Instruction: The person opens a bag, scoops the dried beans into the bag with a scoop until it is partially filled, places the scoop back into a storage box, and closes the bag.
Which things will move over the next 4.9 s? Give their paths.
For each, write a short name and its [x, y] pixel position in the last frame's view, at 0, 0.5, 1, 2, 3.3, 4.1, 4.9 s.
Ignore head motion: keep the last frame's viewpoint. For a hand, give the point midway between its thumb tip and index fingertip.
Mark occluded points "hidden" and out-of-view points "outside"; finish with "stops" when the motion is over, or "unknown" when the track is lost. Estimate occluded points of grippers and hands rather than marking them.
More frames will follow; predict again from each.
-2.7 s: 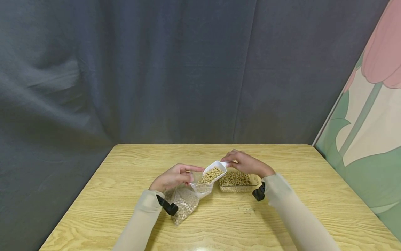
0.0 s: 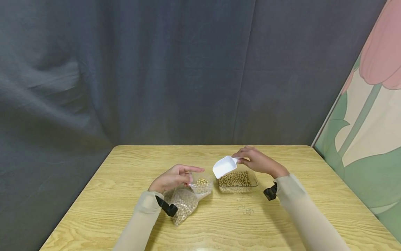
white plastic scoop: [227, 165] [236, 168] [238, 173] [237, 177] [231, 178] stops
clear zip bag of beans: [189, 197] [188, 197] [188, 197] [188, 197] [189, 189] stops
left hand: [203, 175] [204, 175] [204, 174] [203, 174] [199, 166] [194, 163] [188, 166]
right hand: [239, 161] [248, 164] [249, 170] [248, 172] [230, 165] [210, 176] [211, 174]

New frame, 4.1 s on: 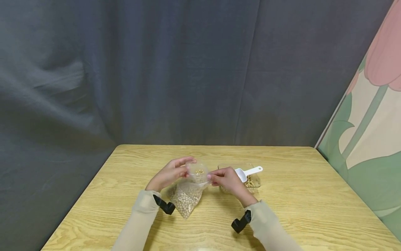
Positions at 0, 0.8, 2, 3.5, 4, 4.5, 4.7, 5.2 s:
clear zip bag of beans: [190, 190] [189, 189] [197, 180] stops
left hand: [197, 163] [191, 166] [188, 161] [190, 160] stops
right hand: [212, 176] [213, 174] [217, 159] [221, 162] [219, 162] [216, 162] stops

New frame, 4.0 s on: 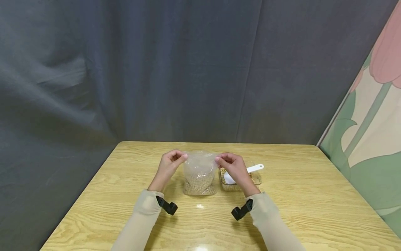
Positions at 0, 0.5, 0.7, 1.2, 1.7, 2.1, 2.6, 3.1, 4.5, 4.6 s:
left hand: [191, 157] [194, 157] [194, 157] [193, 158] [196, 160] [197, 160] [198, 160] [200, 161] [196, 160] [195, 160]
right hand: [220, 159] [218, 160] [217, 160] [217, 160] [214, 160] [214, 161] [213, 161] [210, 161] [201, 161] [201, 161]

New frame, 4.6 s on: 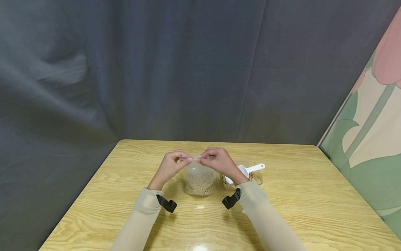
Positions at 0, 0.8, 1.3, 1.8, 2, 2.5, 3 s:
left hand: [196, 159] [196, 159] [194, 156] [193, 153] [192, 151] [189, 150] [188, 151]
right hand: [203, 160] [210, 159] [218, 157] [219, 156] [221, 155] [223, 153] [225, 153]

